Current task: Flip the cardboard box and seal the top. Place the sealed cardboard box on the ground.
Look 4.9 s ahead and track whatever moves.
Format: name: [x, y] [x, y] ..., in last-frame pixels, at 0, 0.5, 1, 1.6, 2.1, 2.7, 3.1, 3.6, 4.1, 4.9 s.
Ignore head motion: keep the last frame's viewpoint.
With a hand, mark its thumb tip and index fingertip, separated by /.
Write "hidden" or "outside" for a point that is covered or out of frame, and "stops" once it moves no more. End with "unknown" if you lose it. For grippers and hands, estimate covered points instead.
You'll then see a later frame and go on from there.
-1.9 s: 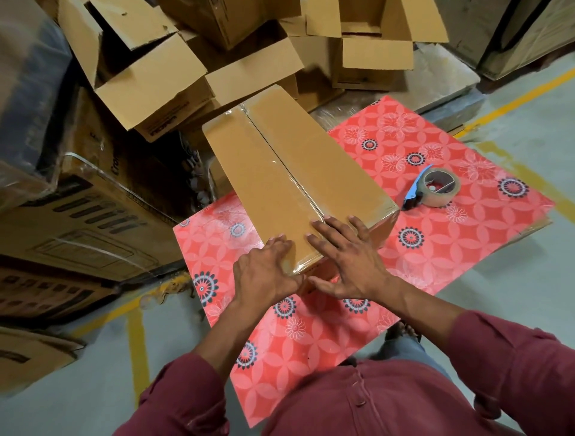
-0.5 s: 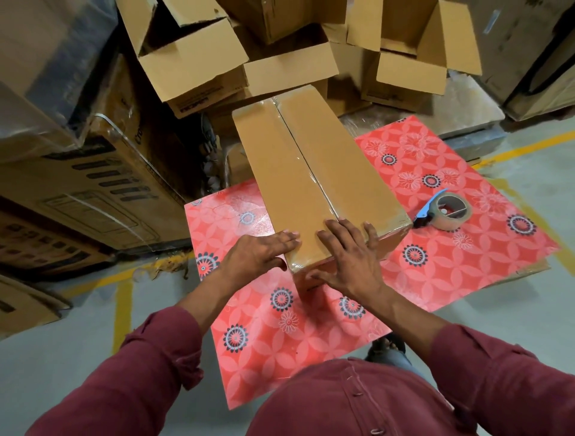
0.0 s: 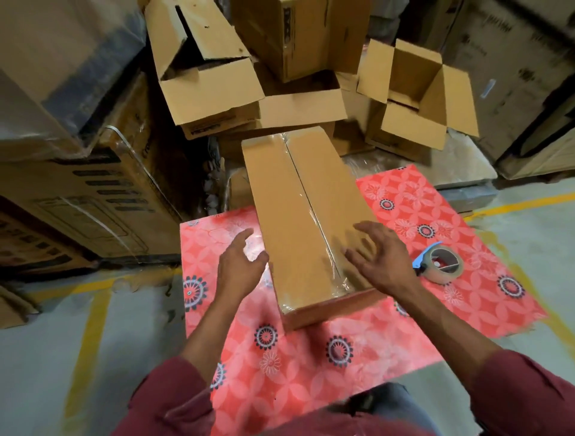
taped brown cardboard box: [310, 220] [325, 217] [401, 185] outside outside [554, 269] [512, 278] [488, 243] stops
left hand: [264, 253]/[251, 230] [305, 218]/[287, 224] [412, 196]/[354, 200] outside outside [543, 276]/[523, 284] [504, 286]/[483, 289] [554, 293]/[544, 298] outside [468, 122]/[467, 120]
right hand: [344, 249]/[353, 228] [351, 215]/[354, 214] [446, 200]/[433, 184] outside outside outside [544, 286]/[537, 277] outside outside [488, 137]/[472, 121]

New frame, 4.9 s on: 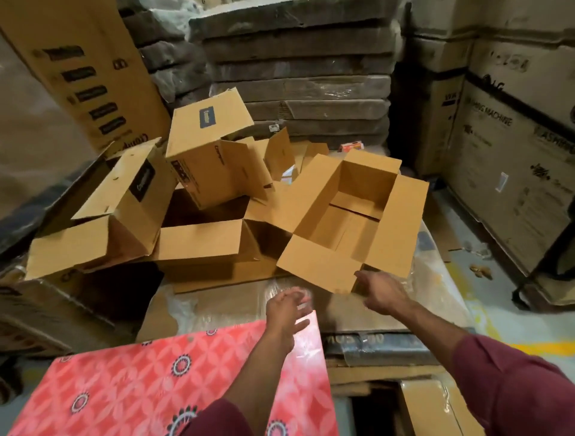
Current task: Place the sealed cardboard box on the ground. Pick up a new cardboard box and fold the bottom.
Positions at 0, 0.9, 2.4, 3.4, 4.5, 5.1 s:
brown cardboard box with dark label: [346, 220] [339, 221] [55, 398] outside [66, 429] [109, 405]
left hand: [300, 296]/[303, 292] [298, 250]/[298, 245] outside outside outside/[20, 431] outside/[17, 410]
right hand: [370, 302]/[356, 274] [353, 245]/[353, 239] outside outside outside outside/[119, 409]

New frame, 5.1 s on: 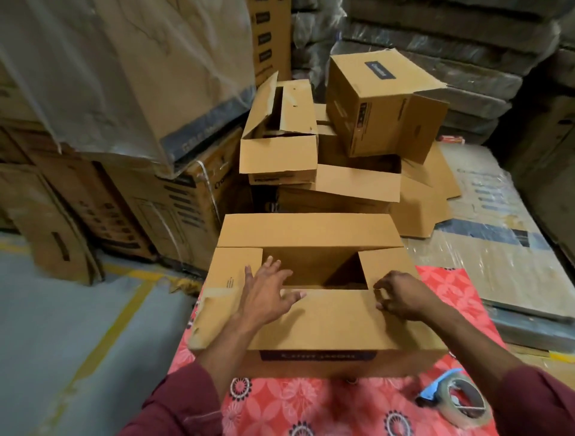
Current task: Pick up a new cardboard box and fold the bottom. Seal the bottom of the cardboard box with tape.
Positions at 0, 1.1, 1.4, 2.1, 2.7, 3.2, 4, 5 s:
brown cardboard box with dark label: [314, 292] [284, 279] [301, 289] [315, 297] [330, 306] [364, 311] [388, 327] [318, 313]
blue tape dispenser with tape roll: [458, 398] [458, 398] [458, 398] [458, 398] [458, 398] [455, 403] [415, 334] [295, 290]
left hand: [305, 289]/[292, 268] [293, 292]/[276, 258] [305, 302]/[284, 265] [263, 299]/[229, 276] [383, 333]/[345, 288] [387, 333]/[348, 288] [384, 360]/[363, 326] [254, 285]/[257, 279]
right hand: [377, 305]/[373, 290] [286, 236]/[287, 220] [300, 292]/[296, 280] [313, 302]/[307, 296] [460, 347]/[457, 344] [460, 395]/[439, 381] [407, 319]/[410, 305] [313, 296]/[300, 264]

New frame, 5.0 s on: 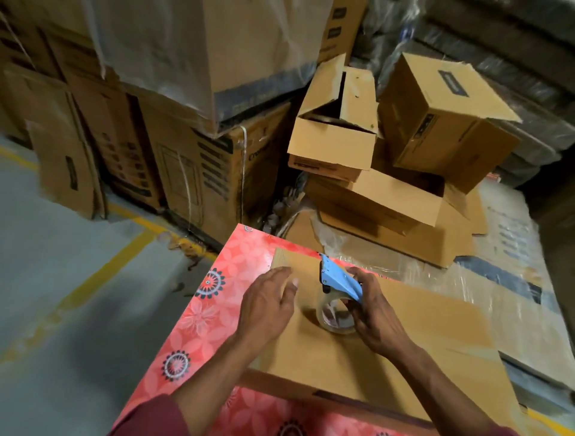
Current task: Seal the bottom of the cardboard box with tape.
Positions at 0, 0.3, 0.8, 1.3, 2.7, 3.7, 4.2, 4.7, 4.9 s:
brown cardboard box with dark label: [382, 337] [379, 338] [379, 338] [379, 338] [357, 325] [388, 338] [366, 348] [372, 353] [375, 356]
blue tape dispenser with tape roll: [338, 297] [332, 298] [320, 301] [342, 294] [312, 302] [365, 323] [331, 331] [388, 355] [388, 354]
left hand: [292, 278]/[291, 271] [308, 266]/[320, 286] [291, 277]/[298, 285] [245, 269]/[251, 274] [290, 290]/[283, 267] [362, 374]/[335, 304] [300, 373]/[294, 312] [352, 410]/[334, 331] [390, 416]/[369, 334]
right hand: [350, 306]/[346, 270] [345, 313]/[336, 273] [316, 315]/[322, 277] [347, 312]/[339, 263] [311, 326]/[295, 272] [384, 331]/[353, 315] [349, 341]/[335, 326] [409, 366]/[377, 346] [402, 365]/[382, 346]

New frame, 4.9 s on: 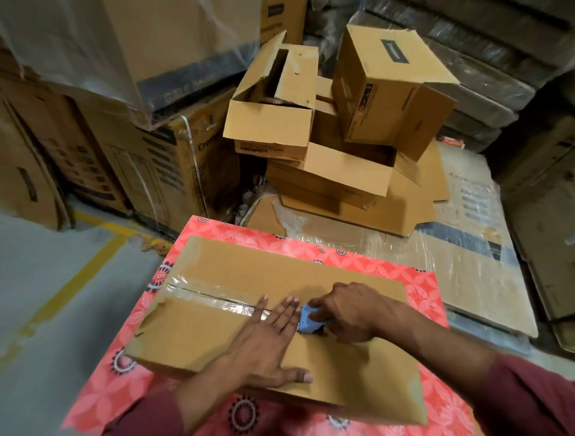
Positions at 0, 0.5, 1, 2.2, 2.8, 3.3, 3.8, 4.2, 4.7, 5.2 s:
brown cardboard box with dark label: [283, 322] [274, 324] [281, 325] [278, 327] [288, 326] [316, 339] [337, 334] [343, 342] [331, 335] [336, 340]
blue tape dispenser with tape roll: [314, 320] [338, 332] [378, 337] [428, 345] [477, 355] [461, 358] [461, 367] [466, 395] [467, 385] [427, 400]
left hand: [313, 378]/[301, 304] [295, 374]/[287, 315] [377, 397]/[346, 316] [407, 405]/[378, 326] [438, 420]/[397, 331] [438, 420]/[408, 336] [414, 386]/[404, 330] [419, 393]/[394, 352] [433, 331]/[424, 308] [404, 342]/[403, 322]
right hand: [325, 329]/[312, 314] [346, 334]/[349, 323] [382, 340]/[372, 326] [442, 350]/[422, 335] [475, 353]/[437, 339] [462, 358]/[443, 349] [451, 371]/[452, 360] [454, 391]/[437, 384] [455, 381]/[428, 356] [424, 393]/[409, 366]

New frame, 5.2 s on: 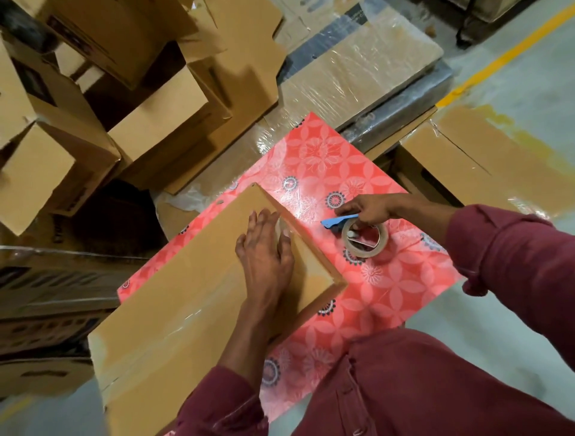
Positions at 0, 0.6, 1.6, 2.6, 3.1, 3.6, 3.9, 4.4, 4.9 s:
brown cardboard box with dark label: [211, 310] [189, 321] [121, 372] [192, 320] [188, 287] [191, 264] [189, 262] [193, 268] [193, 268]
blue tape dispenser with tape roll: [359, 234] [350, 239] [350, 239] [350, 239] [350, 239] [350, 239] [359, 230] [330, 231] [201, 313]
left hand: [282, 233]/[277, 213] [186, 293]/[183, 270] [77, 424]/[122, 377] [217, 332]/[203, 314] [173, 321]/[162, 314] [197, 270]/[185, 262] [232, 266]/[213, 258] [242, 260]/[240, 254] [165, 317]/[219, 309]
right hand: [360, 226]/[341, 217] [234, 266]/[210, 246] [113, 404]/[107, 383] [208, 227]/[212, 212] [244, 233]/[267, 228] [307, 242]/[312, 234] [360, 226]/[354, 210] [335, 220]/[324, 219] [210, 313]/[189, 275]

